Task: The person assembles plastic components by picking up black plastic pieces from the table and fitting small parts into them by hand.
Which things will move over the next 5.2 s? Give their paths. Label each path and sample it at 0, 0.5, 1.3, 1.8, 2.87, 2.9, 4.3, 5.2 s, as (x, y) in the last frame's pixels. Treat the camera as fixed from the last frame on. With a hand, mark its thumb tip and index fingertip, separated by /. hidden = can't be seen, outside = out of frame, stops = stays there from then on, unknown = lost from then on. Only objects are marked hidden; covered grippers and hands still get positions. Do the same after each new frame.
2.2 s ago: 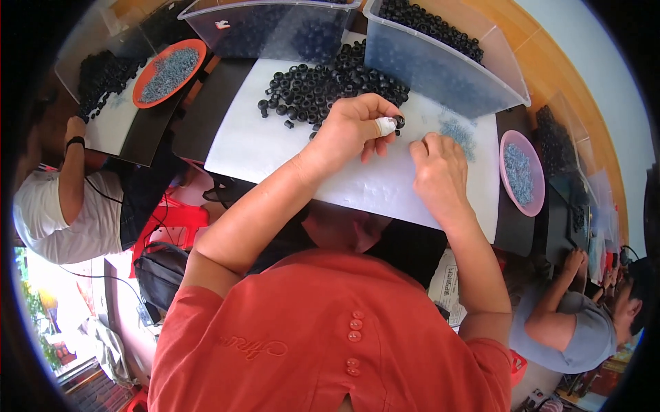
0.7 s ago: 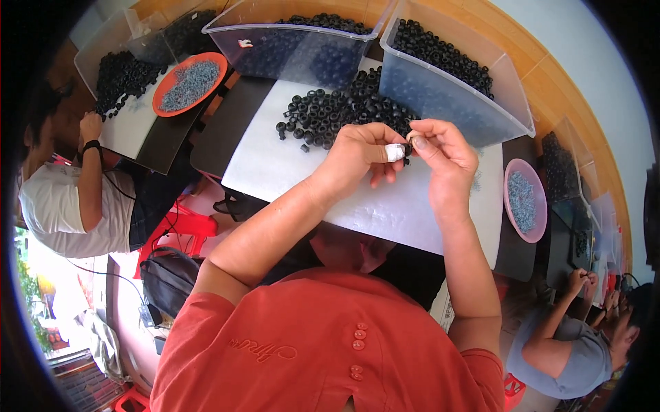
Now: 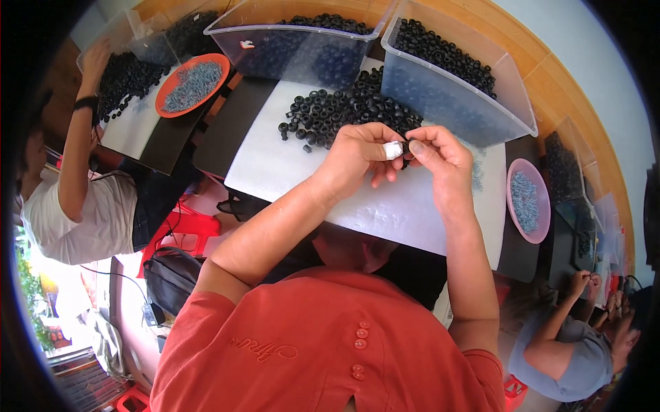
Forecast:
right hand: (413, 143)/(409, 137) (421, 142)/(420, 132) (420, 145)/(418, 135) (418, 144)/(416, 134) (420, 149)/(423, 143) (420, 149)/(422, 143) (419, 152)/(419, 146) (408, 155)/(416, 147)

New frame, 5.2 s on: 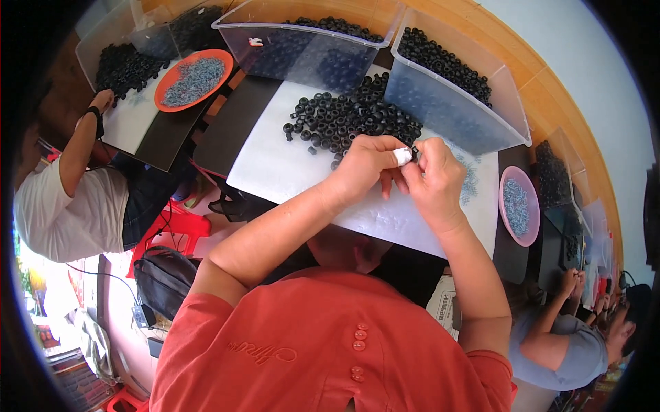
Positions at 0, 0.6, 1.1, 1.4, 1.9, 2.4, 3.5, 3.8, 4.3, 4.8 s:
black plastic ring: (414, 154) (407, 152) (409, 161) (418, 169) (429, 191) (399, 212) (391, 214) (389, 214) (392, 216) (392, 220)
left hand: (408, 152)/(411, 159) (402, 149)/(406, 158) (407, 156)/(406, 166) (414, 162)/(415, 171) (402, 193)/(430, 187) (388, 214)/(408, 212) (379, 215)/(389, 208) (382, 219)/(388, 210) (387, 220)/(391, 212) (384, 222)/(390, 215)
right hand: (410, 160)/(419, 153) (398, 155)/(412, 148) (396, 161)/(415, 163) (408, 170)/(429, 167) (415, 201)/(436, 193) (398, 222)/(407, 213) (392, 213)/(397, 214) (396, 215)/(398, 218) (400, 214)/(400, 219) (403, 219)/(401, 222)

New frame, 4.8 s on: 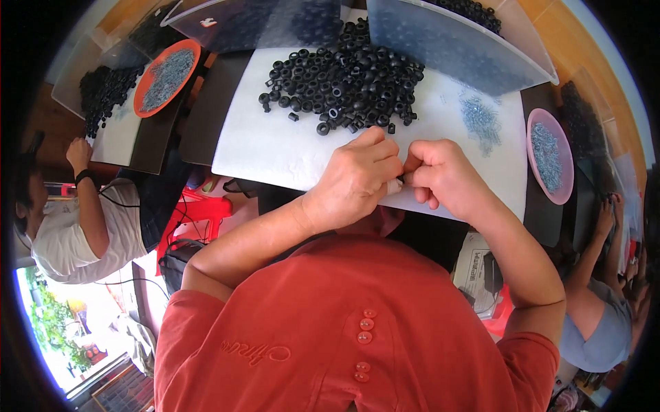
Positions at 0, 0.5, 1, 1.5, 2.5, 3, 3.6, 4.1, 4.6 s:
black plastic ring: (400, 180) (399, 172) (397, 164) (418, 186) (411, 181) hidden hidden hidden hidden
left hand: (390, 185)/(394, 177) (386, 195)/(389, 188) (389, 167)/(396, 155) (386, 170)/(393, 157) (400, 186)/(411, 174) outside (397, 147)/(394, 150) (391, 148)/(397, 144) (365, 150)/(404, 202)
right hand: (412, 178)/(411, 182) (407, 176)/(412, 177) (441, 158)/(438, 154) (447, 154)/(446, 152) stops

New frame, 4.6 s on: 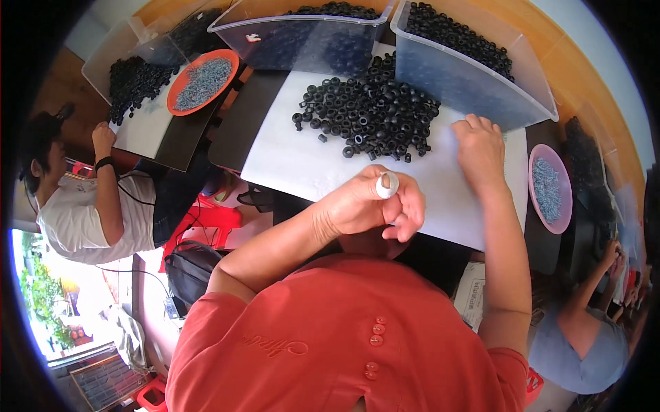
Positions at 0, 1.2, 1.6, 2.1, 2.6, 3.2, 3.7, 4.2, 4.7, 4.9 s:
black plastic ring: (348, 151) (348, 151) (348, 151) (348, 151) (348, 151) (346, 147) (351, 155) (379, 167) (384, 170) (387, 169)
small metal pin: hidden hidden hidden hidden hidden hidden hidden (399, 158) (389, 167) (396, 172)
left hand: (388, 172)/(414, 221) (407, 175)/(400, 201) (410, 183)/(407, 199) (386, 203)/(393, 205) (336, 199)/(339, 199) (331, 155)/(346, 140) (336, 157)/(349, 150) (374, 168)/(378, 162) (379, 171)/(384, 165) (380, 169)/(387, 166)
right hand: (465, 138)/(460, 134) (459, 139)/(459, 136) (462, 140)/(461, 137) (460, 141)/(460, 136) (461, 142)/(463, 139) (459, 141)/(463, 138) (456, 141)/(463, 138) (406, 161)/(411, 155) (395, 173)/(394, 165) (400, 178)/(397, 165)

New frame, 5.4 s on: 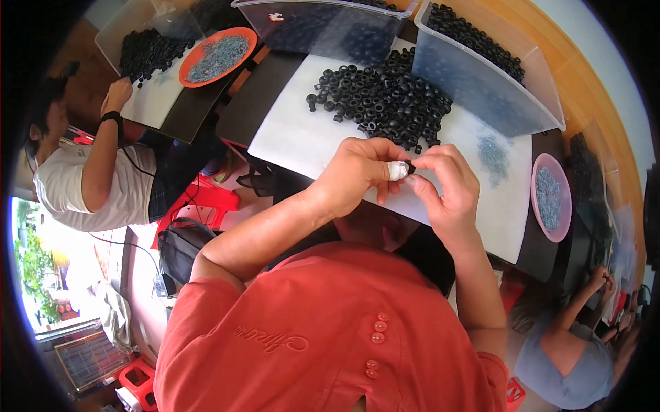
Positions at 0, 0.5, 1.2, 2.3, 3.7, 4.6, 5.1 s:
black plastic ring: (409, 168) (402, 173) (355, 154) (365, 155) (395, 149) (397, 152) (396, 158)
small black plastic insert: hidden hidden hidden (410, 153) (427, 156) stops
left hand: (404, 163)/(409, 163) (397, 172)/(400, 172) (351, 156)/(359, 154) (362, 157)/(367, 154) (392, 150)/(393, 149) (392, 152)/(394, 151) (391, 158)/(394, 156)
right hand: (415, 177)/(423, 166) (408, 183)/(415, 170) (378, 124)/(372, 121) (415, 160)/(415, 152) (406, 159)/(411, 150) (462, 151)/(466, 145) (432, 161)/(433, 156)

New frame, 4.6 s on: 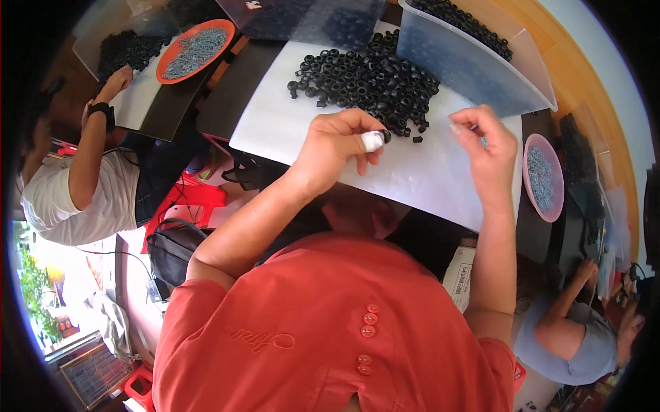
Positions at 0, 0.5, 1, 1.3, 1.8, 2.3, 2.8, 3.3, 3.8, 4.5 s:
black plastic ring: (385, 136) (384, 142) (370, 118) (400, 95) (412, 111) (411, 139) (410, 144) (415, 148) stops
small black plastic insert: (418, 139) (416, 141) (402, 149) (407, 144) (414, 135) (422, 126) (419, 136) (426, 134) (422, 142) (417, 142)
left hand: (379, 137)/(382, 135) (379, 142)/(381, 140) (369, 119)/(377, 117) (384, 96)/(397, 97) (401, 112)/(409, 113) (404, 142)/(410, 137) (407, 145)/(408, 140) (412, 151)/(411, 147) stops
right hand: (452, 132)/(457, 126) (421, 144)/(422, 139) (406, 156)/(409, 148) (368, 159)/(370, 151) (382, 174)/(382, 167) (429, 127)/(428, 122) (423, 138)/(421, 132) (433, 139)/(433, 131) (430, 146)/(431, 138) (423, 146)/(426, 142)

